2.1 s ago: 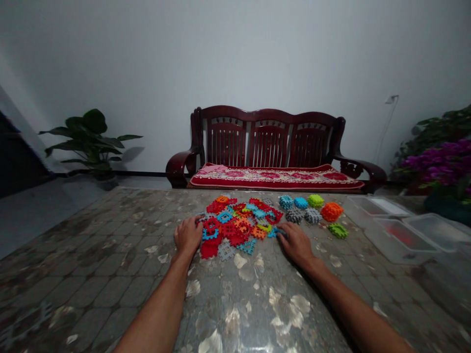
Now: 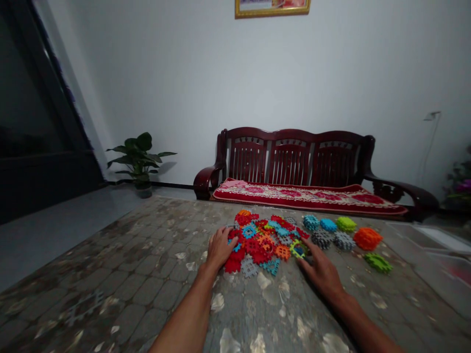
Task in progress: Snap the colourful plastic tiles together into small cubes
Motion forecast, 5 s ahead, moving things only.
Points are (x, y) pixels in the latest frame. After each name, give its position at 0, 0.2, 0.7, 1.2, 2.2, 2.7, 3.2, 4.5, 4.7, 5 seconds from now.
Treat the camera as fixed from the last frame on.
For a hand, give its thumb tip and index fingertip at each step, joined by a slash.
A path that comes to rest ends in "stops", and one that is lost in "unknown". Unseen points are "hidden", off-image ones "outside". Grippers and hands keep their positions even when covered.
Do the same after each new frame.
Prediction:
lime green square frame tile: (298, 249) (298, 250) (318, 248) (356, 221) (347, 218) stops
right hand: (300, 257)/(300, 240) (301, 258)/(299, 240) (318, 258)/(320, 242) (353, 224)/(363, 215) (347, 220)/(353, 215) unknown

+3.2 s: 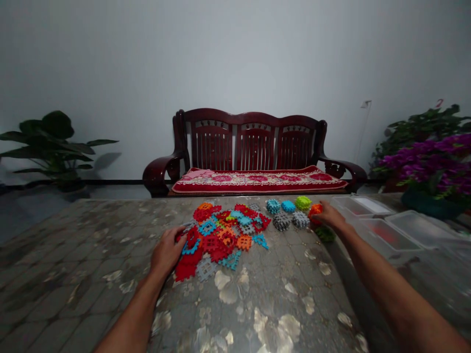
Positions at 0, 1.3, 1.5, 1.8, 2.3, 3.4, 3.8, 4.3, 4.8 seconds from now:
lime green solid square tile: hidden hidden hidden hidden hidden (237, 234) (248, 228) (252, 228) (253, 230)

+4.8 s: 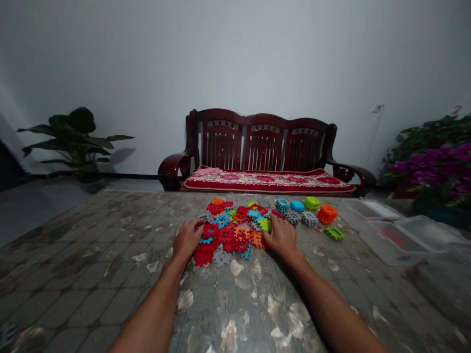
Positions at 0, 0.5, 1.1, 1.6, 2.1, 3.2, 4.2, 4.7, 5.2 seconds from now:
lime green solid square tile: (265, 226) (291, 200) (314, 198) (312, 199) (311, 199) (311, 199) (311, 199) hidden hidden
lime green solid square tile: (252, 204) (252, 204) (252, 204) (252, 204) (252, 204) (250, 213) (258, 218) (314, 195) (311, 196)
right hand: (266, 230)/(269, 216) (290, 206)/(293, 194) (315, 201)/(322, 195) (313, 199)/(320, 194) (263, 201)/(256, 196) (258, 214)/(253, 212) (260, 225)/(259, 211) (311, 200)/(315, 190) (312, 201)/(316, 193)

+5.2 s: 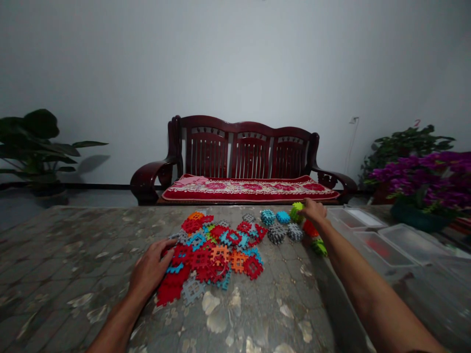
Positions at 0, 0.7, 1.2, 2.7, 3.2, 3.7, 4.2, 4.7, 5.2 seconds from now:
red square frame tile: hidden hidden hidden (205, 340) (202, 324) stops
left hand: (172, 248)/(176, 243) (172, 248)/(177, 242) (182, 247)/(182, 241) (244, 325)/(246, 267) (213, 271)/(227, 257) (194, 246)/(199, 240) (164, 245)/(170, 235) (174, 247)/(175, 240) (173, 247)/(175, 239)
right hand: (298, 212)/(303, 203) (251, 225)/(250, 217) (241, 228)/(244, 229) (245, 254)/(242, 239) (253, 251)/(248, 243) (253, 250)/(249, 243) (257, 253)/(250, 246) (243, 237)/(240, 228) (233, 238)/(227, 233)

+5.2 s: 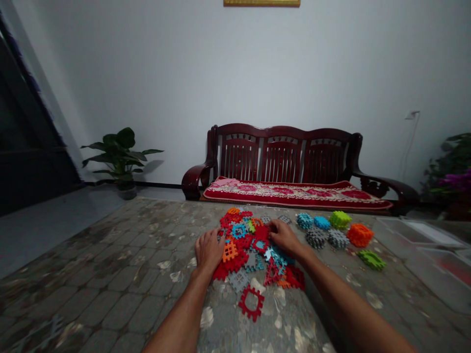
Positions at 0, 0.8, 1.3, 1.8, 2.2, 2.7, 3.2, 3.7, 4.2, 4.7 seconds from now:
lime green triangle tile: (251, 227) (251, 227) (250, 225) (260, 222) (277, 236) (277, 235) (334, 239) (372, 253) stops
right hand: (271, 235)/(265, 230) (272, 230)/(265, 228) (253, 234)/(252, 224) (265, 223)/(260, 222) (279, 231)/(274, 226) (280, 242)/(276, 230) (330, 241)/(328, 230) (367, 252)/(375, 246) (365, 258)/(376, 248) (367, 259)/(373, 252)

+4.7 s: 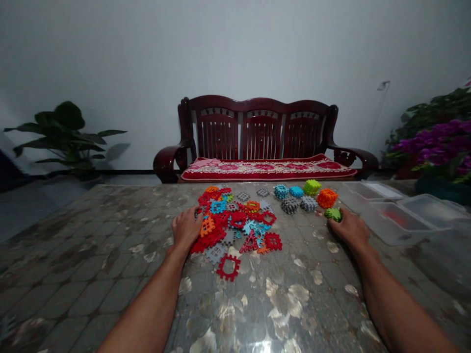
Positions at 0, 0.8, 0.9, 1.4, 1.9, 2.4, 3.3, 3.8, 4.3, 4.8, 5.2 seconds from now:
lime green square frame tile: hidden (252, 209) (252, 209) (252, 209) (250, 206) (248, 203) (278, 218) (278, 221) (279, 221) (315, 185) (316, 180)
right hand: (330, 218)/(336, 211) (267, 212)/(263, 202) (261, 211)/(257, 199) (261, 205)/(260, 195) (257, 210)/(249, 203) (258, 205)/(249, 202) (285, 216)/(280, 210) (281, 229)/(279, 215) (282, 230)/(278, 217) (313, 189)/(319, 182) (316, 183)/(322, 178)

